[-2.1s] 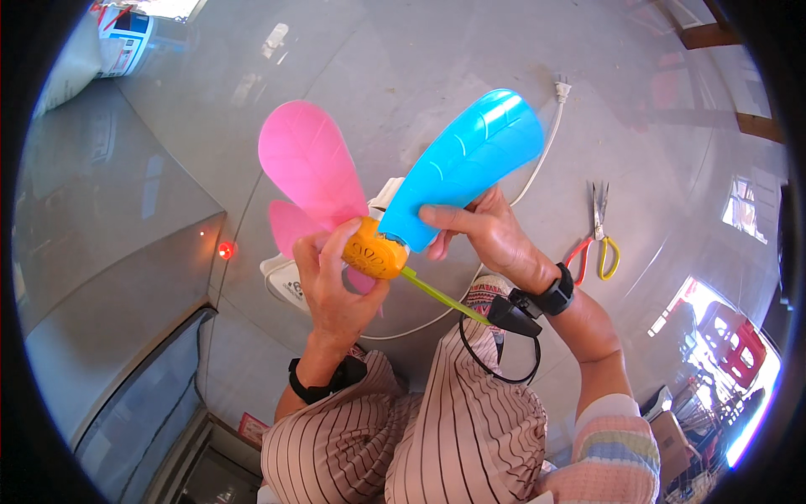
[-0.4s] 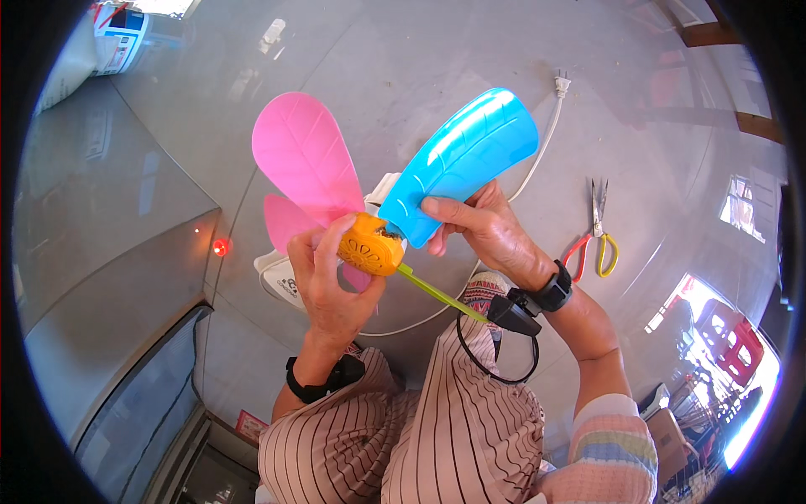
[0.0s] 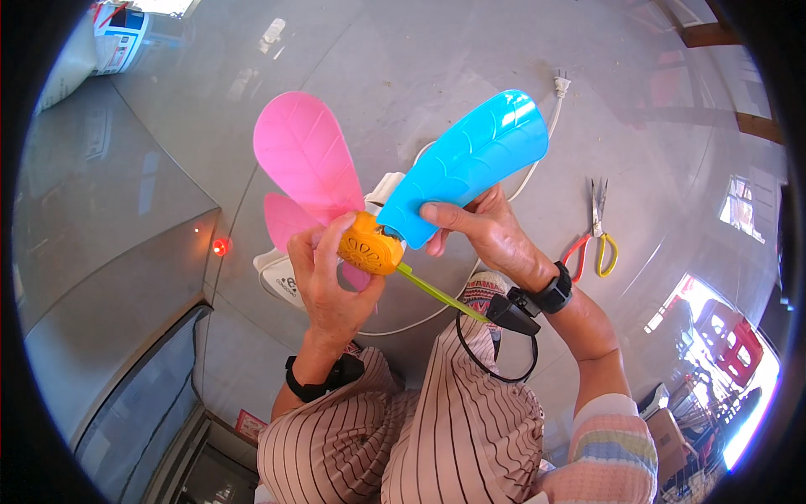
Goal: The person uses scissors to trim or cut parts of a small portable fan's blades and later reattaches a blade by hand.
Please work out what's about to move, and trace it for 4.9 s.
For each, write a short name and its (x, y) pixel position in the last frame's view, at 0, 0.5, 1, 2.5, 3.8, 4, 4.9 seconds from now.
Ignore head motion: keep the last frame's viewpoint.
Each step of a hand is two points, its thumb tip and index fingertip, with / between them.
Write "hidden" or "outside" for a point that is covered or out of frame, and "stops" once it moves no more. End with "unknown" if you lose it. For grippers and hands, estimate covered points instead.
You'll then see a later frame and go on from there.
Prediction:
blue plastic fan blade: (466, 164) (507, 144) (548, 159) (268, 275) (264, 262) stops
small clip fan with pink and green blades: (365, 243) (371, 206) (387, 168) (369, 168) stops
left hand: (375, 264)/(349, 219) (376, 232)/(370, 178) (391, 191)/(401, 129) (255, 281)/(266, 275) (257, 264)/(265, 255) (254, 263)/(264, 258) (255, 259)/(264, 250)
right hand: (424, 205)/(420, 191) (490, 157)/(468, 158) (524, 170)/(517, 158) (293, 305)/(282, 274) (277, 269)/(281, 263) stops

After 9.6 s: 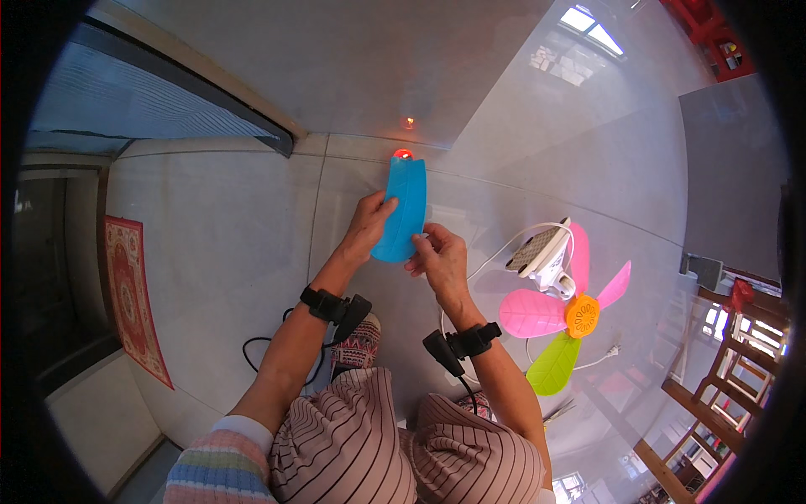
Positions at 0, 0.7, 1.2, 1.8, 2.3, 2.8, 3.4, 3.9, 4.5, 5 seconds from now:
blue plastic fan blade: (404, 209) (404, 211) (401, 211) (400, 212) (402, 211) (405, 210) (407, 225) (409, 237) (417, 247) (488, 291)
left hand: (397, 200)/(404, 202) (398, 198)/(405, 203) (395, 201)/(401, 204) (393, 201)/(399, 204) (395, 200)/(397, 212) (400, 199)/(406, 198) (398, 222)/(404, 223) (401, 242)/(394, 247) (408, 256)/(401, 259) (480, 324)/(471, 316)
right hand: (415, 236)/(413, 231) (414, 236)/(413, 231) (413, 237)/(412, 231) (412, 238)/(409, 232) (414, 238)/(411, 232) (415, 237)/(413, 230) (423, 255)/(421, 247) (422, 265)/(419, 256) (420, 268)/(414, 263) (483, 316)/(468, 304)

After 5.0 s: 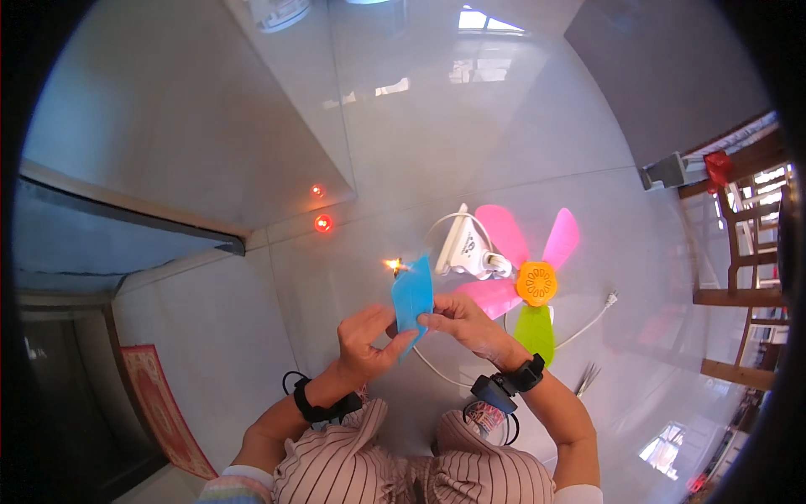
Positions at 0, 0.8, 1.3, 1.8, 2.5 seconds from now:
blue plastic fan blade: (412, 297) (391, 303) (366, 270) (358, 262) (355, 259)
left hand: (412, 327)/(399, 323) (399, 331)/(394, 319) (344, 282)/(359, 277) (343, 261)/(352, 268) (339, 257)/(348, 264)
right hand: (420, 321)/(406, 316) (420, 312)/(420, 307) (386, 277)/(394, 277) (372, 270)/(373, 272) (368, 268)/(368, 269)

